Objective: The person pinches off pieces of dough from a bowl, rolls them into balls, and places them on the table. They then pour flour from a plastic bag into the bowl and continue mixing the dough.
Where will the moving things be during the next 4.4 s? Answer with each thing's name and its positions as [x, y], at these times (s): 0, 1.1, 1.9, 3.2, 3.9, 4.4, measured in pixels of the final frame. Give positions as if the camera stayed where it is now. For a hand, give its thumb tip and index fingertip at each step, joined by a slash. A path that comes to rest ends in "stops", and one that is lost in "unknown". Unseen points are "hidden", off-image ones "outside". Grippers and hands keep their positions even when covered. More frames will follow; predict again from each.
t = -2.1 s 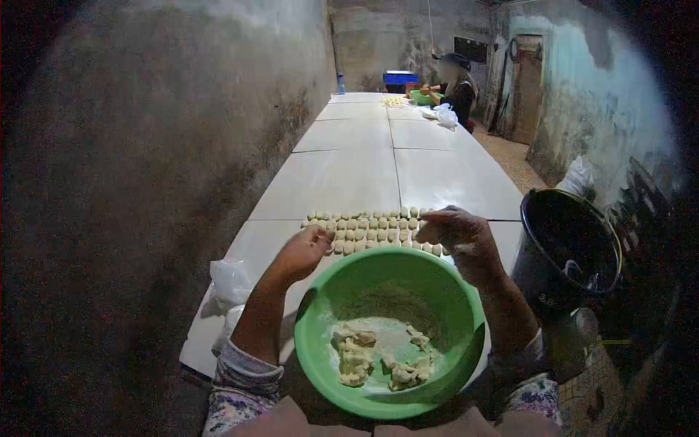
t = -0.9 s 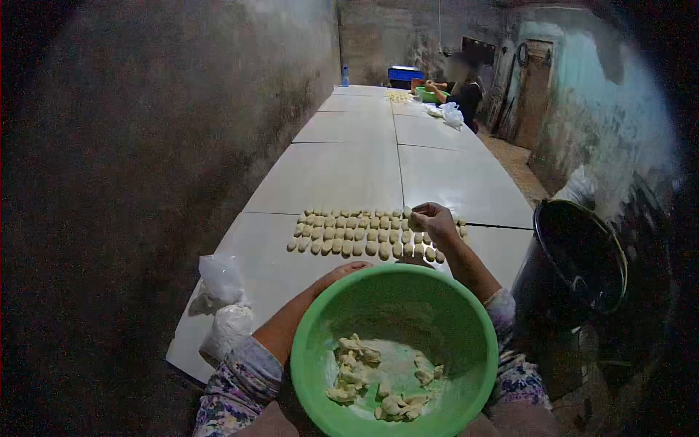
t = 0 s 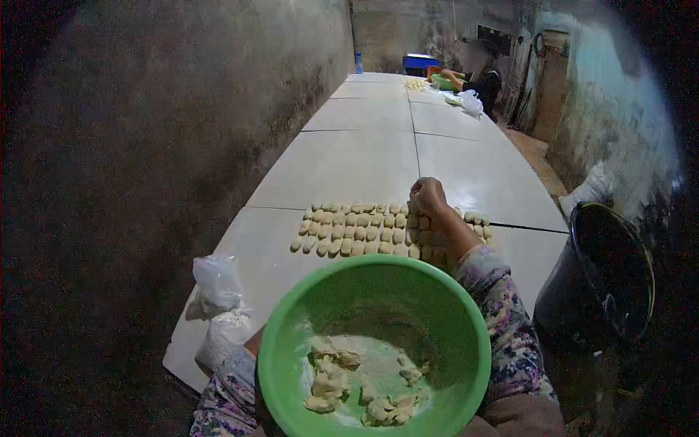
green plastic bowl: [375, 350] [385, 376] [389, 365] stops
ragged lumps of floury dough: [360, 385] [360, 385] [398, 417] [403, 403] [406, 386] [410, 399]
left hand: [324, 305]/[344, 305] [343, 301]/[354, 291] [342, 318]/[348, 304] [375, 394]/[384, 381] [367, 374]/[384, 366] [386, 372]/[392, 357]
right hand: [416, 188]/[412, 185] [397, 381]/[390, 360] [387, 415]/[390, 403] [420, 394]/[415, 380] [434, 360]/[431, 354] [400, 368]/[397, 354]

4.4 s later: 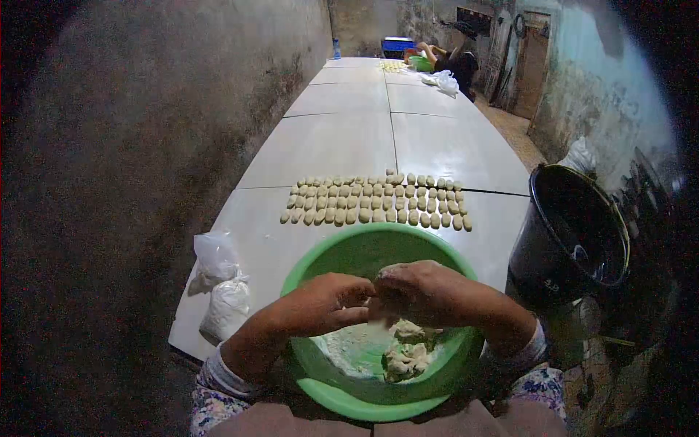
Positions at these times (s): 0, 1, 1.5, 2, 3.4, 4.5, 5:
left hand: [375, 314]/[380, 303] [355, 342]/[354, 334] [358, 309]/[365, 306] [365, 304]/[376, 305] [367, 303]/[366, 314] [364, 307]/[375, 310] [374, 320]/[393, 298]
right hand: [388, 310]/[384, 297] [403, 290]/[390, 281] [380, 299]/[365, 282] [379, 293]/[378, 301] [383, 296]/[379, 300] [378, 314]/[366, 297] [385, 304]/[382, 294]

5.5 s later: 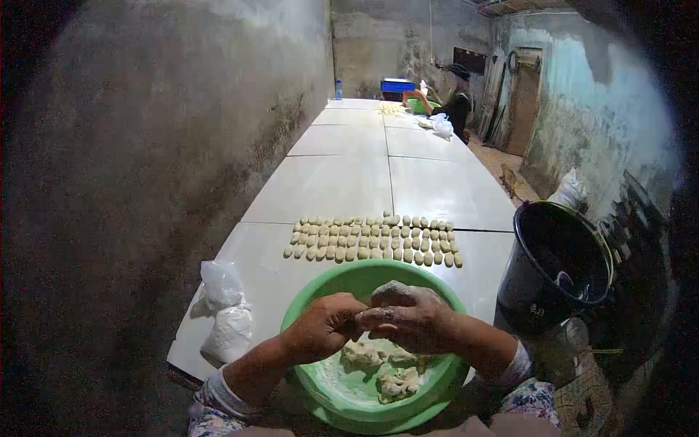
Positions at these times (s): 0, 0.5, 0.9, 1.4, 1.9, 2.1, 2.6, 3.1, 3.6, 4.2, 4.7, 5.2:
left hand: [357, 328]/[367, 320] [367, 320]/[375, 308] [366, 318]/[373, 318] [366, 307]/[372, 315] [370, 317]/[375, 319] [370, 315]/[377, 315] [368, 320]/[373, 319] [369, 314]/[376, 316] [355, 313]/[368, 310] [372, 320]/[382, 304] [373, 325]/[385, 308] [361, 315]/[371, 319]
right hand: [374, 336]/[361, 316] [378, 321]/[378, 303] [376, 324]/[375, 305] [386, 321]/[372, 308] [381, 322]/[373, 316] [378, 322]/[370, 311] [379, 323]/[369, 312] [374, 325]/[366, 307] [376, 315]/[373, 295] [382, 320]/[372, 302] [382, 322]/[372, 305] [376, 325]/[365, 302]

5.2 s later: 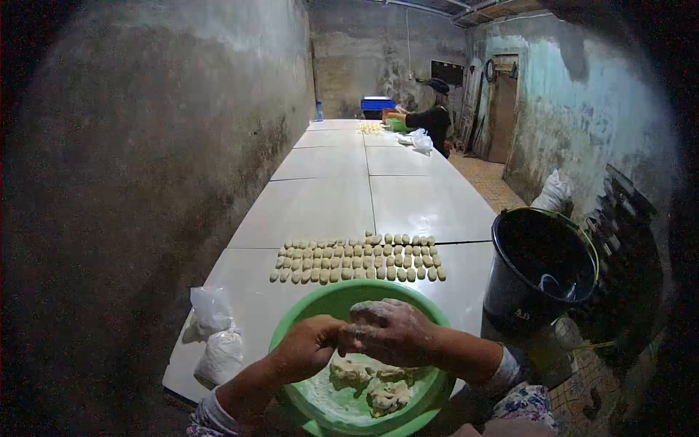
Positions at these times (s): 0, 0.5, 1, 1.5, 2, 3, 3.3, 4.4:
left hand: [344, 333]/[354, 336] [357, 345]/[362, 338] [347, 337]/[347, 327] [349, 340]/[349, 331] [356, 342]/[361, 314] [349, 330]/[350, 330] [349, 326]/[353, 327] [351, 338]/[355, 327]
right hand: [358, 342]/[345, 320] [368, 337]/[357, 322] [364, 343]/[352, 325] [364, 341]/[358, 328] [363, 339]/[355, 320] [369, 336]/[355, 318] [367, 339]/[358, 319] [357, 349]/[338, 326]

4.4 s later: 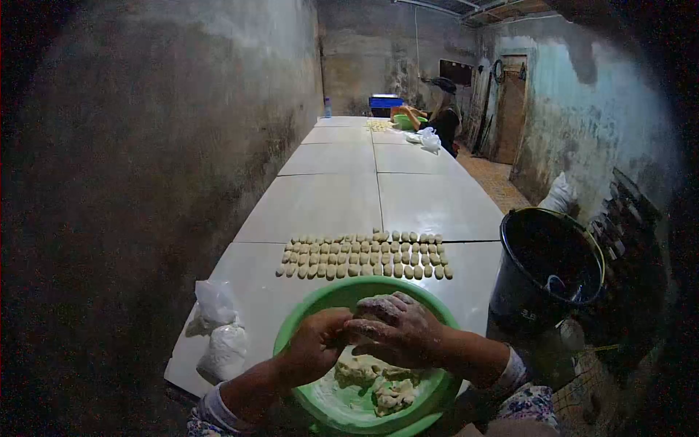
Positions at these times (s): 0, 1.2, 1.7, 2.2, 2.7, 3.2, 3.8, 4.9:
small oval dough ball: hidden [357, 325] [358, 330] [359, 335] [367, 333] [364, 330] [363, 331] [369, 338]
left hand: [358, 335]/[362, 323] [355, 322]/[368, 320] [359, 333]/[368, 333] [355, 337]/[360, 338] [362, 336]/[368, 340] [362, 339]/[361, 326] [360, 332]/[356, 340] [363, 347]/[357, 344]
right hand: [364, 346]/[346, 321] [379, 338]/[358, 325] [378, 333]/[357, 320] [373, 331]/[362, 324] [374, 336]/[366, 327] [368, 330]/[368, 323] [371, 330]/[371, 325] [367, 336]/[372, 332]

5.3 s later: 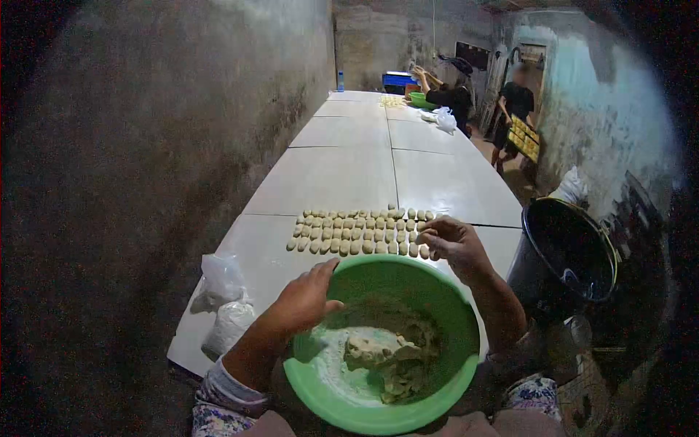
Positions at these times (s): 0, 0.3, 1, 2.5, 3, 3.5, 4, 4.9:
green plastic bowl: [381, 344] [367, 339] [361, 320] [386, 374] [386, 369] [380, 368] [382, 370] [388, 378]
small oval dough ball: [424, 235] [418, 206] [387, 202] [384, 210] stops
ragged lumps of floury dough: [393, 362] [393, 362] [393, 362] [393, 362] [400, 384] [395, 375] [404, 373] [405, 379]
left hand: [341, 296]/[333, 262] [318, 292]/[332, 254] [313, 284]/[330, 248] [326, 323]/[337, 284] [332, 320]/[335, 289] [336, 315]/[337, 293] [335, 318]/[336, 294] [328, 323]/[322, 299]
right hand: [424, 236]/[420, 231] [416, 201]/[419, 196] [389, 198]/[387, 195] [407, 313]/[403, 308] [433, 368]/[415, 361] [378, 376]/[360, 356] [399, 390]/[380, 378] [406, 406]/[391, 396]

